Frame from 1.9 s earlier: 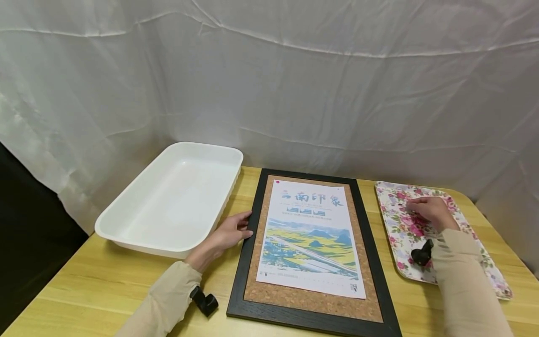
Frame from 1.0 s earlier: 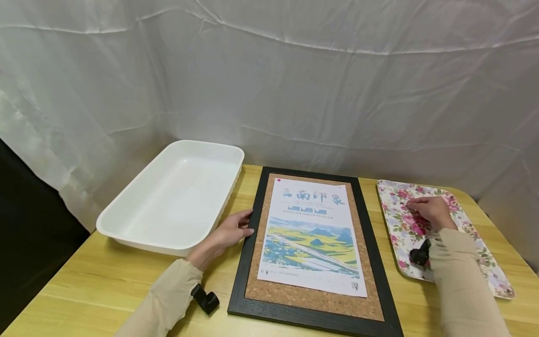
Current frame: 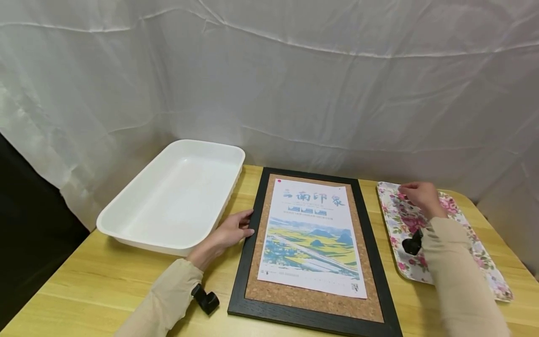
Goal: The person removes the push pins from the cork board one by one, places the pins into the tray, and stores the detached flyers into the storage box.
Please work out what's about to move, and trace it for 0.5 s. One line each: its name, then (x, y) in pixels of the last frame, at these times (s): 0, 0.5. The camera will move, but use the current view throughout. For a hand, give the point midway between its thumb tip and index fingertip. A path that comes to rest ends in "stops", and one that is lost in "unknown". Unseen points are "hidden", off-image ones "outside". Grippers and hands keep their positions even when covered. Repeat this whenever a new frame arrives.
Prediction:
right hand: (400, 188) (356, 174)

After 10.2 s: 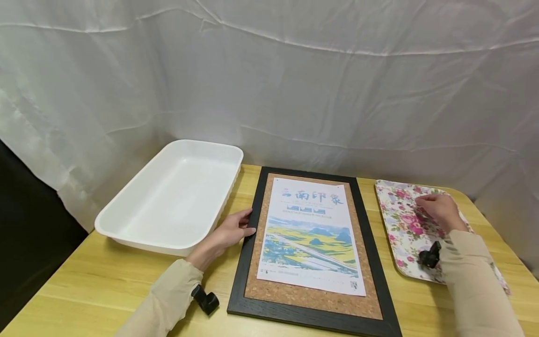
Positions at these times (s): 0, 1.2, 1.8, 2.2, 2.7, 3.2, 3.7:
landscape picture flyer: (309, 230) (309, 230) (311, 230) (310, 229) (310, 225) (308, 213) (304, 203)
left hand: (255, 218) (271, 235) (275, 241) (270, 238) (266, 240) (259, 233) (253, 226)
right hand: (419, 200) (351, 191) (346, 187) (345, 187) (346, 184) (348, 173) (344, 165)

